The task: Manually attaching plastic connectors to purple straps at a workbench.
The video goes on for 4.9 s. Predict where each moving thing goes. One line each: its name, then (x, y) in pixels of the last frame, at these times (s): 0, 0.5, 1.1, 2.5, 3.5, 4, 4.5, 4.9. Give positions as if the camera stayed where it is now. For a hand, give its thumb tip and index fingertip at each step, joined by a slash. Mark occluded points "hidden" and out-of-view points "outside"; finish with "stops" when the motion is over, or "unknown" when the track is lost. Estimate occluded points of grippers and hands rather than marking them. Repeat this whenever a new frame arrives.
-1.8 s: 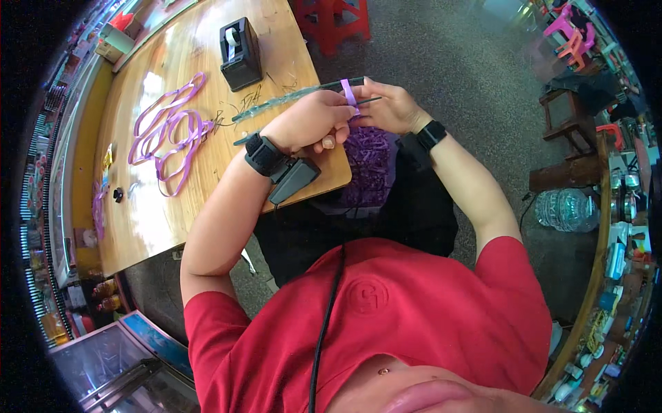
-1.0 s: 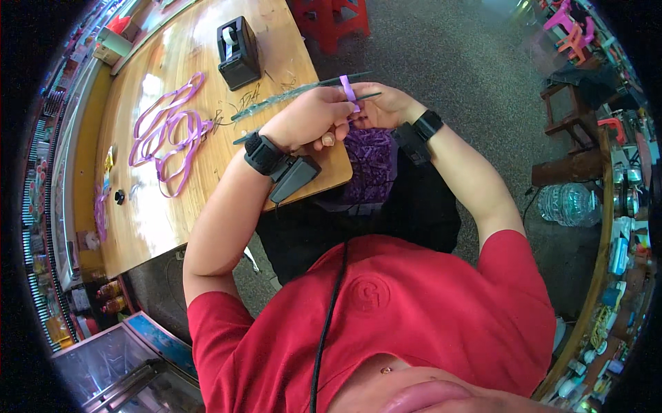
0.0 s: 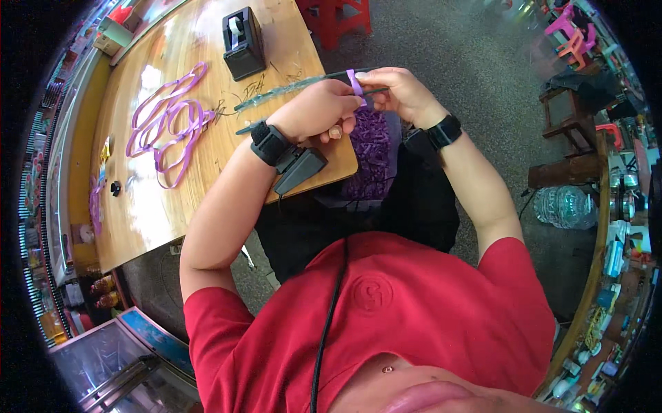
purple ribbon strap: (356, 85) (355, 86) (397, 101) hidden hidden hidden hidden hidden
purple ribbon strap: hidden hidden hidden (292, 116) (435, 119) (405, 103) (393, 106) (408, 93)
left hand: (361, 102)/(361, 111) (361, 102)/(359, 114) (362, 88)/(365, 83) (335, 156)/(342, 148) (430, 116)/(437, 118) (406, 100)/(410, 105) (391, 99)/(398, 99) (389, 119)/(389, 120)
right hand: (366, 75)/(358, 83) (363, 74)/(354, 78) (390, 98)/(389, 101) (386, 122)/(367, 130) (421, 142)/(428, 135) (444, 114)/(432, 105) (419, 116)/(407, 110) (405, 79)/(400, 70)

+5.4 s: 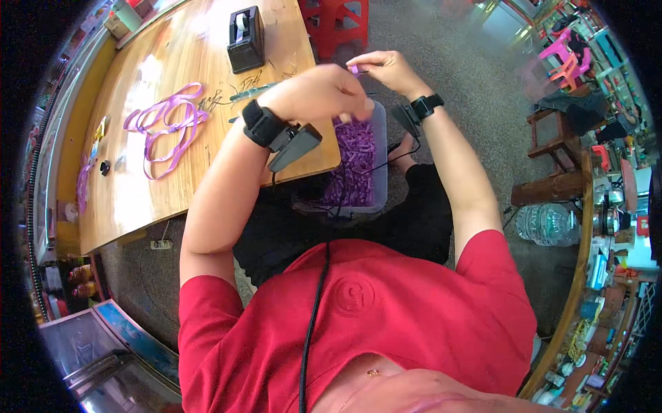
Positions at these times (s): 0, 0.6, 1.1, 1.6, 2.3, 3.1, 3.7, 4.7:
purple ribbon strap: (355, 71) (341, 100) (344, 126) (348, 141) (349, 135) (350, 140) (349, 140) (363, 150)
left hand: (366, 112)/(361, 116) (334, 78)/(339, 71) (336, 79)/(339, 70) (356, 193)/(353, 194) (362, 203)/(361, 200) (360, 186)/(357, 192) (360, 184)/(360, 188) (379, 246)/(384, 234)
right hand: (357, 68)/(350, 62) (344, 116)/(342, 120) (351, 174)/(353, 179) (361, 213)/(363, 219) (356, 206)/(359, 213) (367, 153)/(360, 162) (336, 98)/(330, 100) (365, 142)/(354, 127)

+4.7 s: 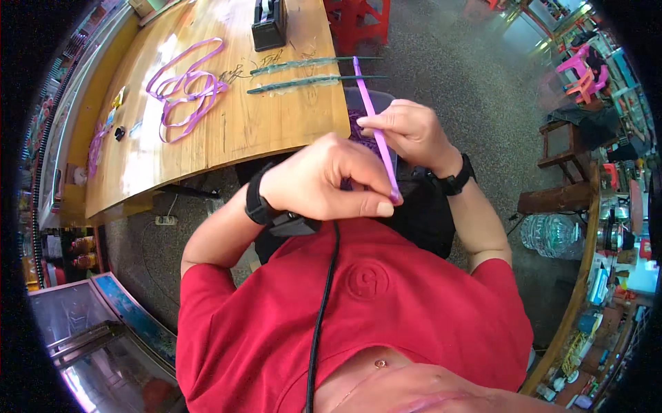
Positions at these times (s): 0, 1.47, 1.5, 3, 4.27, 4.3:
purple ribbon strap: (374, 124) (356, 73) (357, 72) (363, 59) (359, 70) (360, 70)
left hand: (383, 213)/(389, 201) (354, 56)/(351, 56) stops
right hand: (377, 121)/(367, 105) (355, 96)/(350, 91) (355, 97)/(350, 92) (365, 51)/(360, 39) (360, 86)/(350, 80) (360, 86)/(350, 82)

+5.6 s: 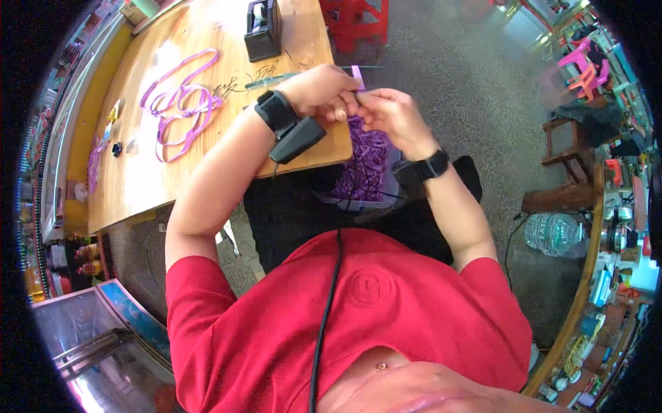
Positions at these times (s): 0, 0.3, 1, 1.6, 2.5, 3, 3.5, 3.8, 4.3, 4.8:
piece of clear tape: hidden hidden (264, 14) (288, 65) (359, 74) hidden hidden hidden hidden hidden
left hand: (364, 82)/(357, 99) (366, 92)/(362, 114) (372, 98)/(370, 120) (373, 101)/(370, 123) (366, 99)/(367, 102) (365, 98)/(364, 102) (362, 99)/(362, 105) (361, 98)/(358, 107) (361, 99)/(361, 103) (361, 99)/(362, 102)
right hand: (368, 97)/(363, 99) (313, 32)/(316, 43) (266, 14)/(269, 19) (288, 59)/(297, 65) (364, 78)/(375, 73) (364, 78)/(368, 72) (360, 76)/(356, 79) (390, 72)/(371, 76) (364, 84)/(347, 88) (363, 85)/(346, 88)

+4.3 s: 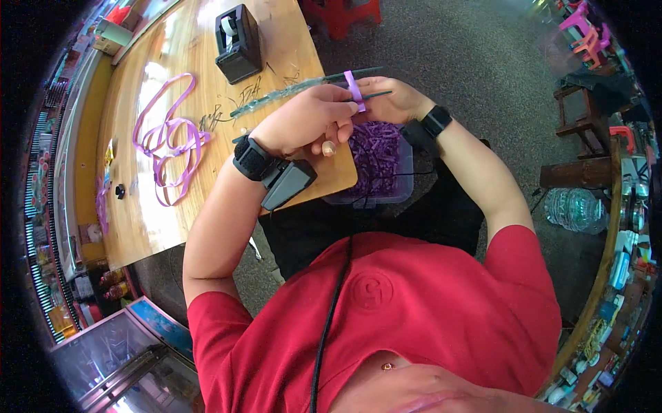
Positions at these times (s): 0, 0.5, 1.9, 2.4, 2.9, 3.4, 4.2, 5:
purple ribbon strap: (355, 91) (355, 91) (402, 88) hidden hidden hidden hidden hidden
purple ribbon strap: (163, 110) (163, 110) (163, 110) (142, 135) (401, 130) (393, 112) (391, 117) (400, 112)
left hand: (357, 109)/(358, 111) (357, 109)/(359, 110) (262, 78)/(271, 76) (181, 84)/(180, 86) (395, 99)/(402, 97) (391, 102)/(397, 107) (380, 107)/(394, 107) (383, 111)/(397, 108)
right hand: (360, 84)/(342, 91) (359, 86)/(341, 92) (406, 73)/(393, 76) (383, 110)/(384, 99) (425, 68)/(418, 54) (412, 98)/(401, 81) (410, 101)/(404, 89) (436, 87)/(427, 73)

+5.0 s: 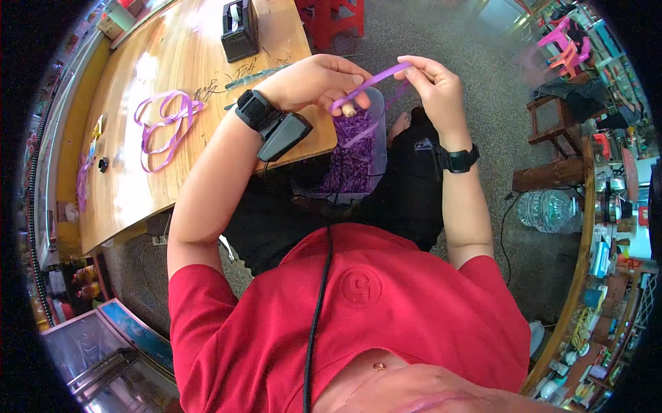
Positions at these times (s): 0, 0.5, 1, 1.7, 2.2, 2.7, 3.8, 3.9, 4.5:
purple ribbon strap: (374, 85) (395, 103) (366, 87) (392, 95) (393, 94) (375, 82) (375, 109) (377, 81) (361, 80)
left hand: (360, 85)/(373, 86) (362, 89)/(370, 99) (360, 78)/(368, 86) (356, 110)/(370, 119) (363, 96)/(370, 97) (367, 77)/(370, 67) (350, 61)/(371, 58) (347, 38)/(367, 40) (343, 41)/(354, 32)
right hand: (406, 70)/(399, 60) (434, 84)/(426, 92) (370, 91)/(374, 70) (429, 72)/(427, 65) (396, 63)/(392, 57) (383, 55)/(377, 46) (377, 96)/(378, 91) (378, 111)/(378, 109) (366, 128)/(366, 126)

